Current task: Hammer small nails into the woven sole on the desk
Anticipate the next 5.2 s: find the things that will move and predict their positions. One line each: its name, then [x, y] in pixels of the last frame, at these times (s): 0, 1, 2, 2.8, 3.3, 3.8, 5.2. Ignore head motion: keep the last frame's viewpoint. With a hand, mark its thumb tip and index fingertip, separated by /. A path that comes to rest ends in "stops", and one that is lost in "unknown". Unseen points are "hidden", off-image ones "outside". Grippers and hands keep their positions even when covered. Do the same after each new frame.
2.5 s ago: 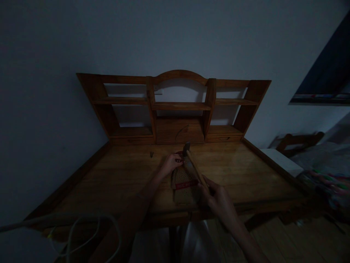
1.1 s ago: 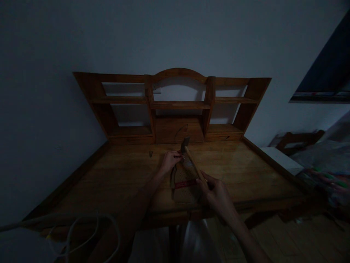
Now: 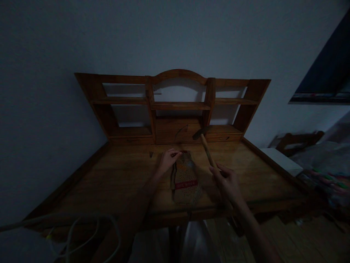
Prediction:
wooden-handled hammer: [211, 160] [219, 163] [219, 163] stops
small metal nail: [182, 153] [185, 151] [167, 142] [159, 156] stops
small metal nail: [151, 155] [151, 155] hidden hidden [171, 150] [183, 162] [184, 164]
left hand: [180, 154]/[182, 153] [177, 157]/[185, 152] [166, 149]/[167, 142] unknown
right hand: [212, 168]/[211, 169] [222, 168]/[220, 174] [221, 168]/[219, 173] stops

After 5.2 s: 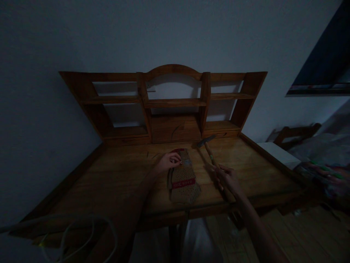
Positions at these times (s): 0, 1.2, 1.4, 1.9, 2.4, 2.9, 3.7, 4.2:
wooden-handled hammer: [214, 163] [215, 164] [215, 164] [217, 166] [199, 173] [197, 174] [198, 176] [214, 168]
right hand: [216, 167]/[214, 172] [215, 167]/[214, 173] [216, 167]/[214, 173] [217, 172]/[214, 173] [204, 186]/[199, 176] [201, 189]/[198, 177] [201, 188]/[198, 177] [216, 176]/[213, 177]

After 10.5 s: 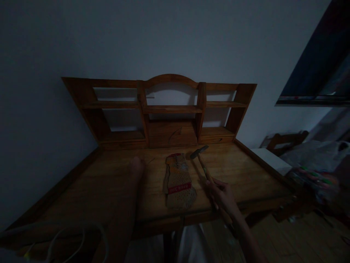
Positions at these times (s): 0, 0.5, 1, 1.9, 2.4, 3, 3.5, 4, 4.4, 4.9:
wooden-handled hammer: [208, 175] [207, 174] [207, 174] [207, 175] [208, 175] [207, 175] [208, 175] [208, 176] [207, 174] [198, 177]
small metal nail: [166, 163] [177, 165] stops
left hand: [145, 158]/[144, 161] [178, 167]/[176, 167] [178, 169]/[178, 170] [178, 169]/[177, 171] [177, 169]/[177, 170] [178, 166]/[175, 162] [178, 167]/[178, 167] [177, 168]/[178, 167] [178, 168]/[178, 169] [178, 168]/[178, 170]
right hand: [210, 181]/[205, 183] [209, 181]/[206, 184] [209, 181]/[206, 184] [208, 181]/[205, 184] [209, 181]/[205, 183] [209, 181]/[206, 183] [209, 181]/[206, 183] [209, 181]/[206, 183] [209, 181]/[206, 184] [201, 195]/[200, 181]

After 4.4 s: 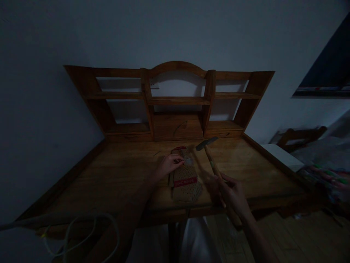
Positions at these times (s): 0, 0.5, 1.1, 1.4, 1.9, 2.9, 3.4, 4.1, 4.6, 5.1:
wooden-handled hammer: [215, 169] [205, 172] [203, 172] [200, 176] [203, 175] [199, 178] [198, 180] [222, 164] stops
small metal nail: [184, 161] [183, 161] [182, 161] [182, 161] [182, 162] [182, 163] [181, 162] [178, 156] [180, 156] [183, 159]
left hand: [183, 162]/[184, 162] [183, 162]/[183, 164] [183, 162]/[182, 164] [183, 163]/[181, 165] [183, 163]/[183, 164] [183, 164]/[182, 165] [183, 164]/[182, 165] [179, 152]/[181, 161] [179, 154]/[183, 163] [184, 159]/[182, 161]
right hand: [217, 176]/[212, 179] [209, 190]/[207, 176] [208, 191]/[207, 177] [206, 195]/[205, 180] [208, 191]/[207, 178] [205, 193]/[204, 181] [204, 195]/[202, 184] [223, 170]/[222, 175] [221, 170]/[220, 175] [221, 171]/[218, 172]

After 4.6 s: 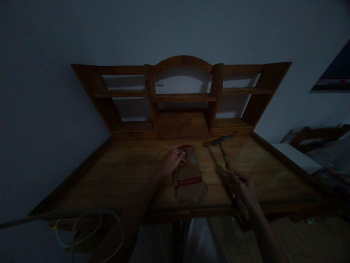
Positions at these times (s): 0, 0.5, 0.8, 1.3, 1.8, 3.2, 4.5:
wooden-handled hammer: [229, 165] [229, 166] [228, 166] [227, 168] [209, 174] [225, 168] [207, 164]
left hand: [184, 153]/[188, 162] [189, 159]/[187, 160] [189, 159]/[188, 159] [190, 159]/[188, 158] [188, 162]/[188, 162] [161, 152]/[163, 153] [164, 153]/[165, 155]
right hand: [229, 171]/[227, 176] [229, 172]/[226, 173] [228, 172]/[225, 172] [227, 176]/[223, 174] [214, 190]/[211, 177] [227, 177]/[222, 175] [208, 169]/[204, 165]

